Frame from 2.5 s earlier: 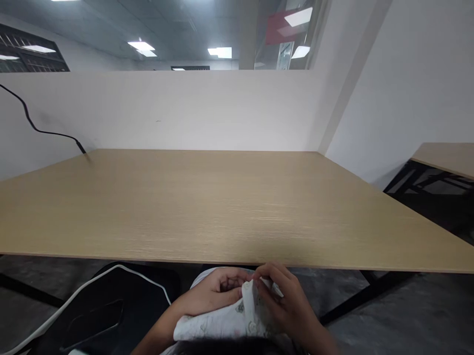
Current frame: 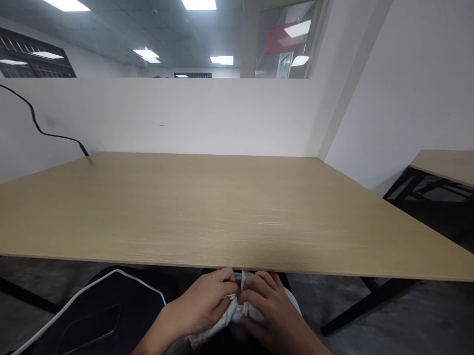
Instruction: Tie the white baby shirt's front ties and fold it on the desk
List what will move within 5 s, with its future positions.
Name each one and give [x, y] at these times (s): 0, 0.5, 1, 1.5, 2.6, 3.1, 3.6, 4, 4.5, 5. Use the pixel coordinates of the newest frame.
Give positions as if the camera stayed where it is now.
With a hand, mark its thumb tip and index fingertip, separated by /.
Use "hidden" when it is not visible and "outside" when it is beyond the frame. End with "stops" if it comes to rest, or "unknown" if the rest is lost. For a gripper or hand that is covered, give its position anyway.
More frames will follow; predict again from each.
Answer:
white patterned baby shirt: [233, 314] [238, 306] [242, 313] [253, 321] [245, 324] [259, 290] [249, 229] stops
left hand: [233, 299]/[241, 307] [249, 316]/[248, 316] [254, 337]/[256, 331] outside [207, 329]/[224, 315] [204, 241]/[180, 251] [229, 195]/[223, 186] [228, 200]/[227, 190] [242, 210]/[243, 211] [236, 210]/[240, 210]
right hand: [244, 318]/[241, 309] [247, 304]/[246, 312] [256, 339]/[255, 332] outside [270, 309]/[268, 311] [355, 255]/[343, 254] [262, 197]/[264, 197] [252, 197]/[255, 187] [249, 209]/[244, 208] [248, 206]/[245, 207]

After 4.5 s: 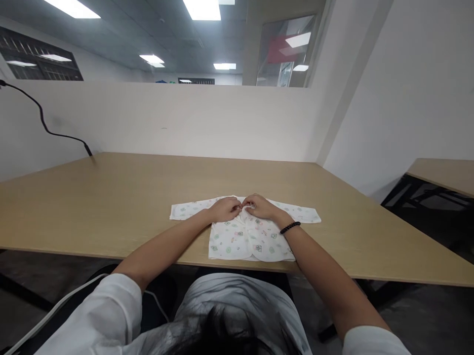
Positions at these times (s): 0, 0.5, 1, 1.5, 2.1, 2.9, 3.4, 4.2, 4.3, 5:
right hand: [248, 210]/[243, 210] [247, 207]/[244, 208] [249, 206]/[246, 206] [245, 208]/[247, 206] [247, 206]/[246, 208] [246, 208]/[243, 209] [250, 210]/[245, 213] [254, 211]/[244, 210] [254, 211]/[245, 212] [247, 220]/[256, 215]

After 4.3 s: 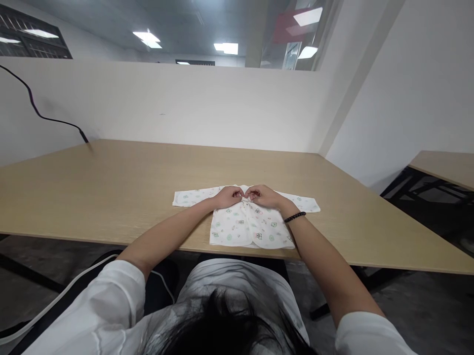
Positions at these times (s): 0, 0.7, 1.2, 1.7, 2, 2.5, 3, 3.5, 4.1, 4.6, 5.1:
left hand: [241, 199]/[244, 200] [240, 199]/[244, 199] [246, 209]/[245, 208] [247, 210]/[245, 210] [248, 210]/[245, 210] [247, 210]/[244, 210] [245, 210]/[244, 211] [243, 209]/[241, 208] [245, 206]/[245, 204] [243, 205]/[243, 202] [247, 214]/[237, 213]
right hand: [255, 200]/[245, 201] [248, 209]/[257, 205] [253, 207]/[253, 208] [249, 210]/[252, 210] [253, 209]/[252, 209] [251, 210]/[251, 209] [251, 210]/[251, 211] [251, 208]/[250, 208] [246, 207]/[249, 204] [239, 219]/[254, 212] [252, 218]/[254, 218]

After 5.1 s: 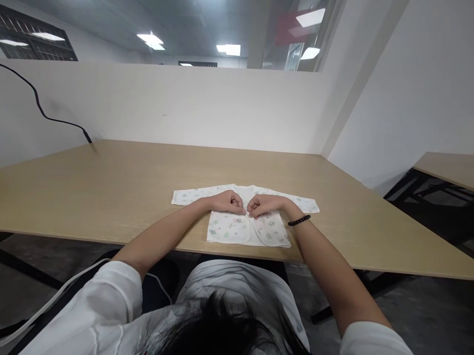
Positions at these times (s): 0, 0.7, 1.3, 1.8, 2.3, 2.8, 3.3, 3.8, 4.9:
left hand: [247, 215]/[238, 214] [250, 222]/[247, 220] [251, 223]/[245, 221] [248, 221]/[244, 220] [249, 219]/[242, 219] [245, 221]/[243, 219] [252, 225]/[241, 217] [256, 224]/[238, 215] [251, 229]/[235, 220]

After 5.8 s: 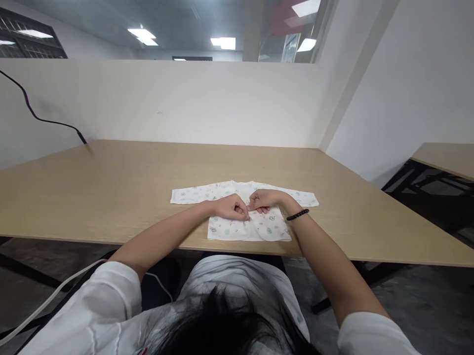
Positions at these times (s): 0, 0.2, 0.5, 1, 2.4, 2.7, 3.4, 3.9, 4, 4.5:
white patterned baby shirt: [246, 211] [246, 210] [246, 210] [246, 211] [246, 211] [242, 165] [241, 207] stops
left hand: [250, 220]/[248, 222] [249, 219]/[253, 219] [249, 221]/[253, 222] [247, 233]/[252, 234] [203, 193]/[206, 195] [188, 157]/[199, 160] [174, 210]/[168, 209] [170, 203]/[162, 200] [170, 201]/[158, 196] [183, 201]/[179, 194]
right hand: [247, 215]/[257, 209] [250, 217]/[256, 210] [249, 215]/[256, 209] [246, 216]/[257, 209] [271, 180]/[273, 181] [285, 170]/[284, 169] [308, 203]/[311, 204] [322, 198]/[325, 204] [314, 193]/[317, 197] [253, 218]/[252, 201]

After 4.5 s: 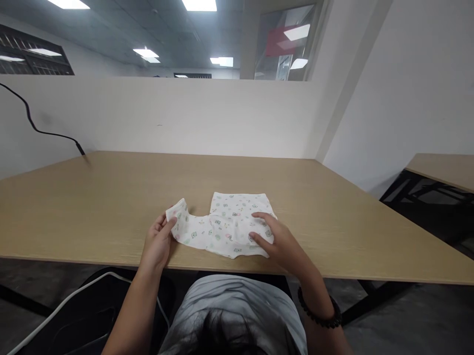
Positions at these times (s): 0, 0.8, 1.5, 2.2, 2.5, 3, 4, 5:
left hand: [180, 217]/[176, 209] [257, 243]/[256, 213] [226, 260]/[220, 231] [230, 256]/[223, 222] [211, 276]/[222, 242] [211, 234]/[212, 240] [228, 216]/[229, 201] [212, 219]/[199, 224]
right hand: [252, 235]/[251, 216] [259, 239]/[260, 224] [252, 238]/[248, 241] [257, 245]/[253, 231] [279, 274]/[273, 243] [286, 233]/[280, 236] [254, 209]/[256, 192] [277, 203]/[281, 219]

